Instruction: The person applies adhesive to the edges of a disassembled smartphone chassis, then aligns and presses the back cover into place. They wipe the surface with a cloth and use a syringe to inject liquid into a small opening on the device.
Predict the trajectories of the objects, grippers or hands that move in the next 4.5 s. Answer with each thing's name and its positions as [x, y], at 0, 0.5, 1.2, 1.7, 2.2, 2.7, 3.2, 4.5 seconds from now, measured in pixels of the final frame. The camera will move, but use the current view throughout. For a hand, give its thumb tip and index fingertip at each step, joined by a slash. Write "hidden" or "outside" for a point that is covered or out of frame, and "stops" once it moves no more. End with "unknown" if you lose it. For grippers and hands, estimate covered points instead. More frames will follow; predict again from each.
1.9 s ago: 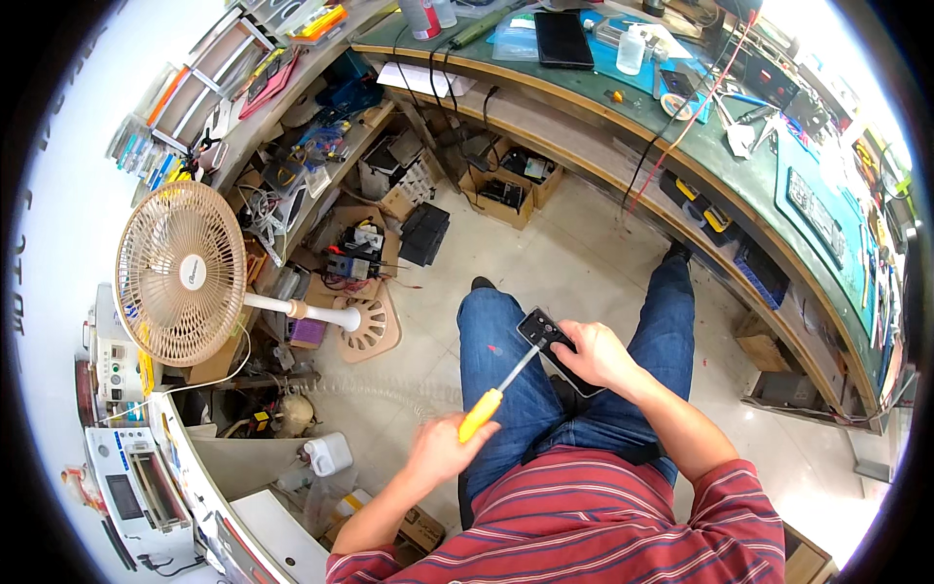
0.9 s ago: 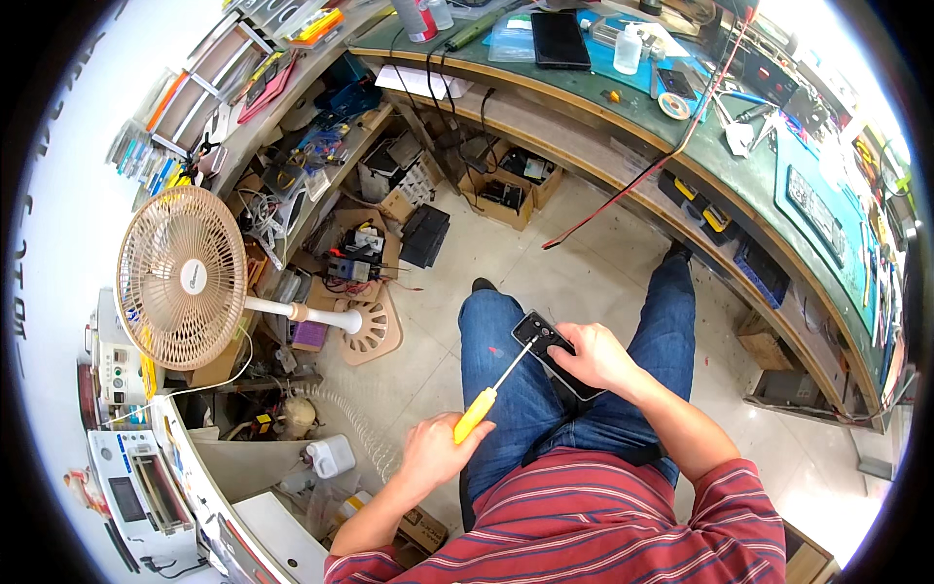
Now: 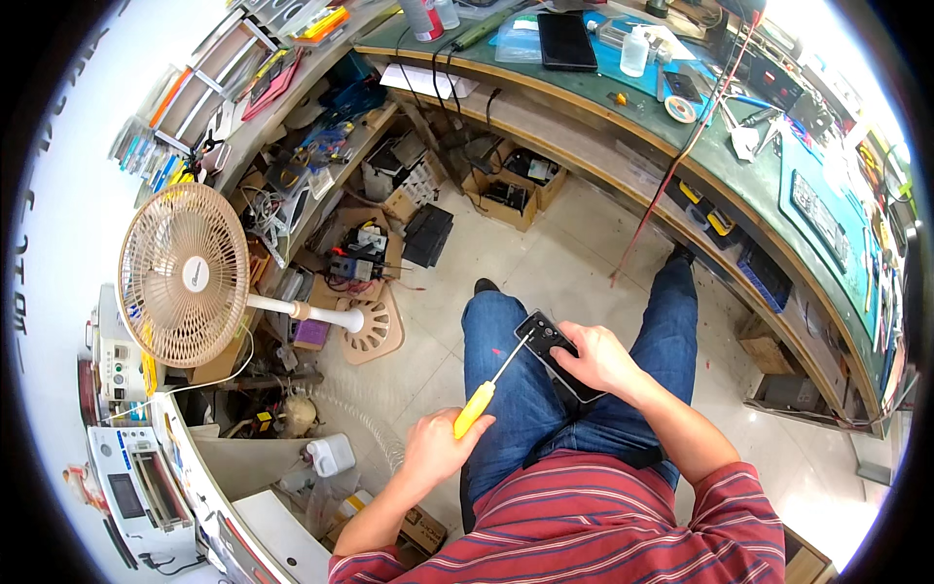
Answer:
yellow air blow gun: [474, 409] [300, 430] [196, 376] [200, 378] [206, 380] [206, 380] [206, 380] hidden
dark gray phone back cover: [558, 356] [565, 346] [554, 330] [500, 315] [548, 367] [669, 404] [712, 425] [838, 245]
left hand: [494, 424]/[467, 427] [375, 415]/[366, 409] [207, 358]/[206, 357] [427, 392]/[396, 331] [524, 407]/[532, 299] [642, 390]/[697, 341] [714, 391]/[734, 376] [803, 251]/[807, 186]
right hand: [555, 353]/[562, 342] [560, 339]/[575, 332] [549, 329]/[561, 324] [510, 342]/[488, 319] [574, 427]/[568, 393] [666, 461]/[685, 430] [778, 389]/[798, 337] [846, 292]/[846, 243]

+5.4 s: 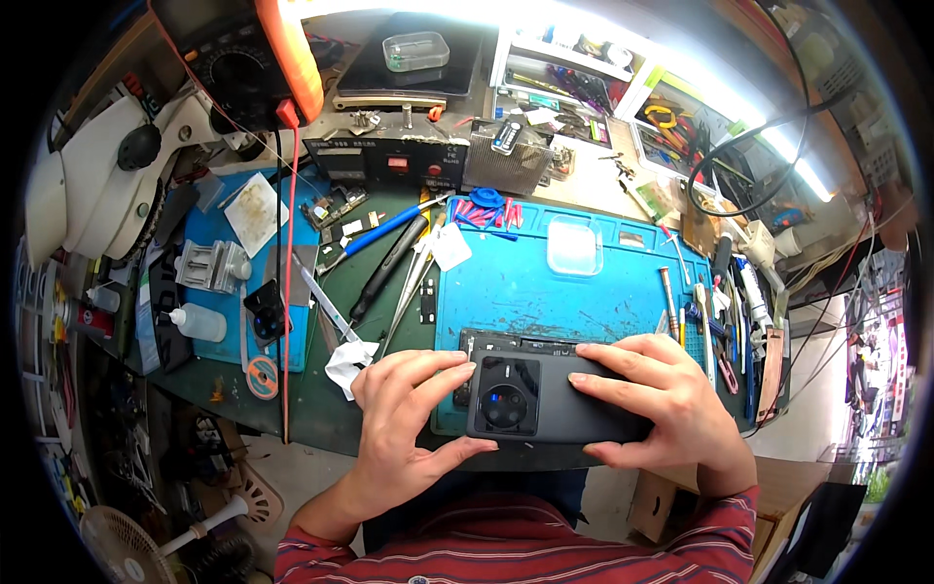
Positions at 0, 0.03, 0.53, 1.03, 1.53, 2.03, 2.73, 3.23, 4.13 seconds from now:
dark gray phone back cover: [560, 400] [560, 400] [642, 316] [541, 397] [536, 379] [537, 376] [536, 376] [540, 375] [532, 376]
left hand: [492, 447]/[471, 372] [491, 446]/[475, 376] [420, 485]/[414, 450] [487, 448]/[478, 347] [478, 429]/[476, 326] [478, 426]/[480, 328] [478, 420]/[479, 327] unknown
right hand: [596, 444]/[580, 380] [596, 444]/[580, 380] [651, 377]/[673, 310] [574, 433]/[570, 371] [573, 421]/[567, 362] stops

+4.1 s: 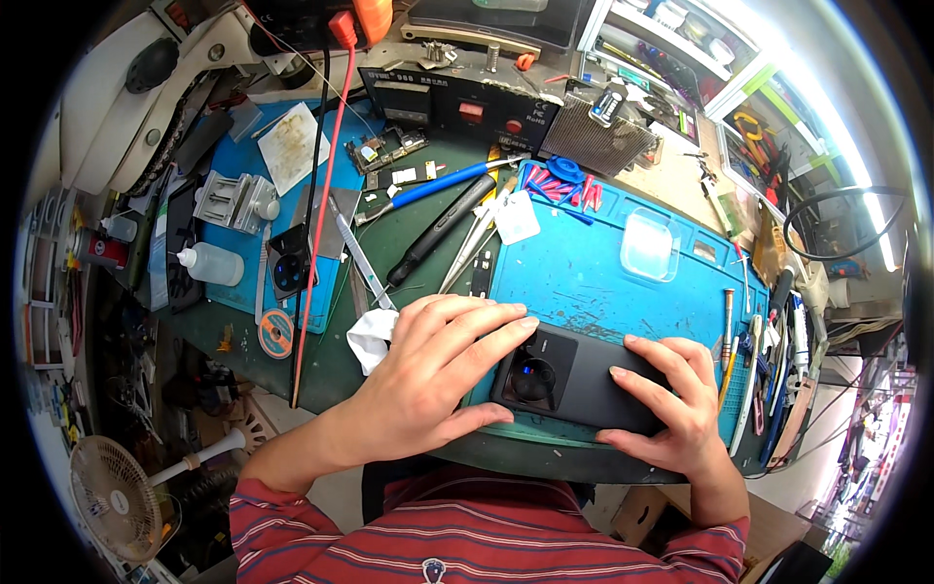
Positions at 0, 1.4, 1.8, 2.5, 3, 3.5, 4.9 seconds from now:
dark gray phone back cover: [578, 380] [582, 378] [582, 380] [573, 372] [583, 369] [582, 369] [568, 362]
left hand: [501, 419]/[528, 327] [498, 414]/[522, 304] [494, 412]/[521, 315] [475, 396]/[526, 343] [472, 386]/[520, 333] [514, 399]/[558, 335] [500, 389]/[534, 307]
right hand: [605, 433]/[620, 373] [601, 436]/[614, 374] [598, 439]/[612, 374] [678, 405]/[679, 375] [651, 429]/[644, 406] [621, 446]/[636, 407] [592, 373]/[613, 319]

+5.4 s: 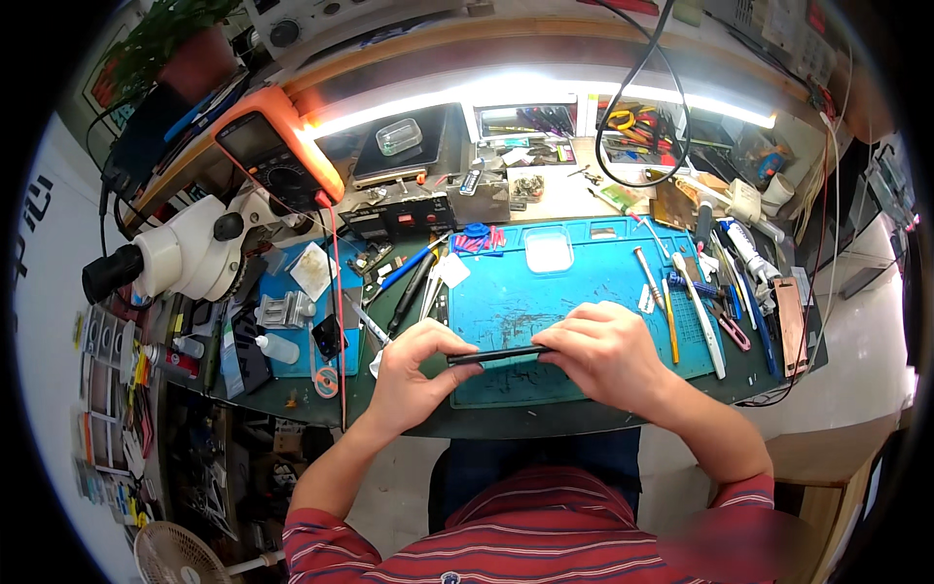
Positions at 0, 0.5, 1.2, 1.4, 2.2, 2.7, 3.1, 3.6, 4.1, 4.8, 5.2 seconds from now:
dark gray phone back cover: [504, 358] [488, 372] hidden hidden hidden hidden hidden hidden hidden hidden hidden
black smartphone body: [504, 352] [487, 367] [478, 309] [512, 363] [529, 353] stops
small translucent needle-tip bottle: [279, 349] [279, 349] [279, 349] [279, 349] [279, 349] [279, 349] [279, 349] [309, 383] [374, 406] [453, 412] [468, 424]
small white wiping cloth: hidden hidden hidden hidden [699, 267] [706, 294] [710, 318] [550, 389] [533, 387] [514, 438] [525, 428]
left hand: [474, 371]/[469, 351] [464, 382]/[452, 361] [481, 320]/[486, 305] [505, 362]/[512, 331] [523, 348]/[530, 310] [450, 344]/[459, 319] [268, 362]/[235, 351] [320, 391]/[298, 352] [382, 423]/[369, 386] [491, 430]/[485, 413] [503, 430]/[493, 408]
right hand: [546, 360]/[545, 346] [532, 372]/[527, 356] [501, 395]/[499, 353] [554, 366]/[552, 357] [709, 265]/[711, 260] [752, 295]/[750, 273] [717, 320]/[713, 302] [566, 385]/[552, 367] [526, 404]/[538, 391] [544, 439]/[547, 433] [542, 431]/[525, 421]

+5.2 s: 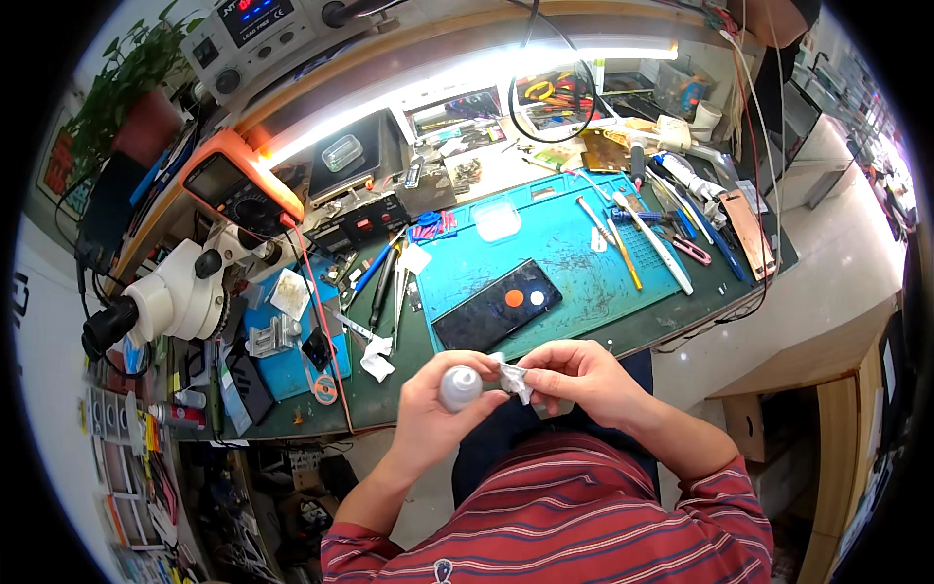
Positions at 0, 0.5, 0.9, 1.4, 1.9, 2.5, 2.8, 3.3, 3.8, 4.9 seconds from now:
small translucent needle-tip bottle: [460, 387] [457, 397] [461, 406] [464, 394] [463, 394] [412, 412] [278, 375] [283, 364] stops
small white wiping cloth: [514, 380] [524, 386] [524, 397] [519, 396] [522, 397] [526, 399] [531, 383] [610, 305] [607, 300] [528, 317]
left hand: [493, 386]/[479, 367] [484, 407]/[469, 378] [449, 426]/[459, 383] [441, 411]/[463, 370] [441, 411]/[464, 371] [424, 426]/[403, 391] [286, 381]/[264, 372] [360, 381]/[336, 363] [497, 329]/[482, 291] [501, 326]/[496, 293]

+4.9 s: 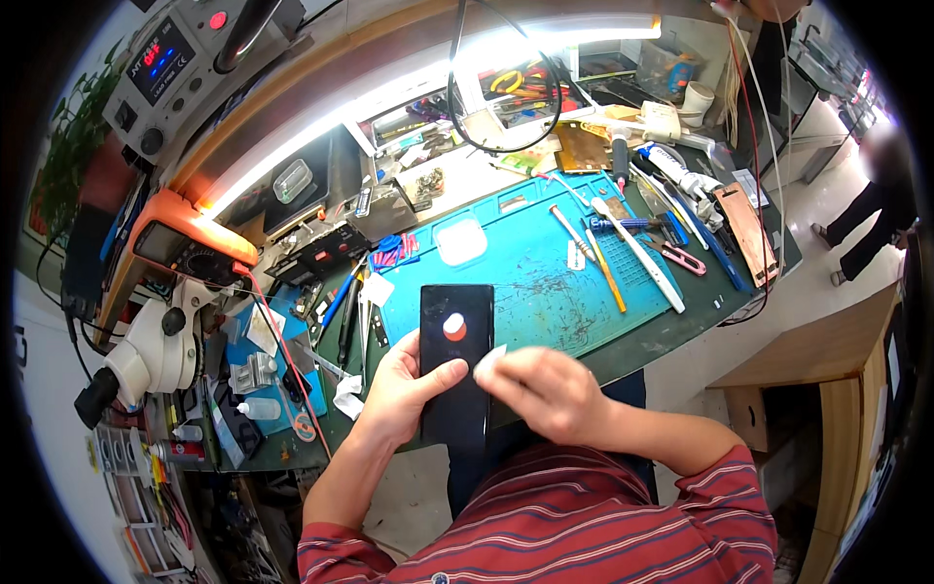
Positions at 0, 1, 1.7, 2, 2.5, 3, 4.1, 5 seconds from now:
black smartphone body: [457, 365] [477, 371] [480, 374] [487, 374] [485, 368] [454, 356] [423, 321] [434, 325]
small white wiping cloth: [492, 358] [462, 324] [484, 327] [476, 301] [453, 331] [488, 342] [525, 354] [489, 367]
left hand: [465, 367]/[461, 326] [490, 377]/[481, 336] [494, 378]/[486, 343] [505, 379]/[494, 348] [496, 374]/[478, 338] [467, 359]/[455, 313] [412, 310]/[409, 289] [431, 322]/[416, 295]
right hand: [512, 391]/[490, 365] [501, 359]/[471, 327] [515, 345]/[487, 315] [504, 349]/[474, 319] [482, 367]/[456, 334] [515, 373]/[485, 351] [550, 384]/[527, 369] [507, 402]/[486, 379]

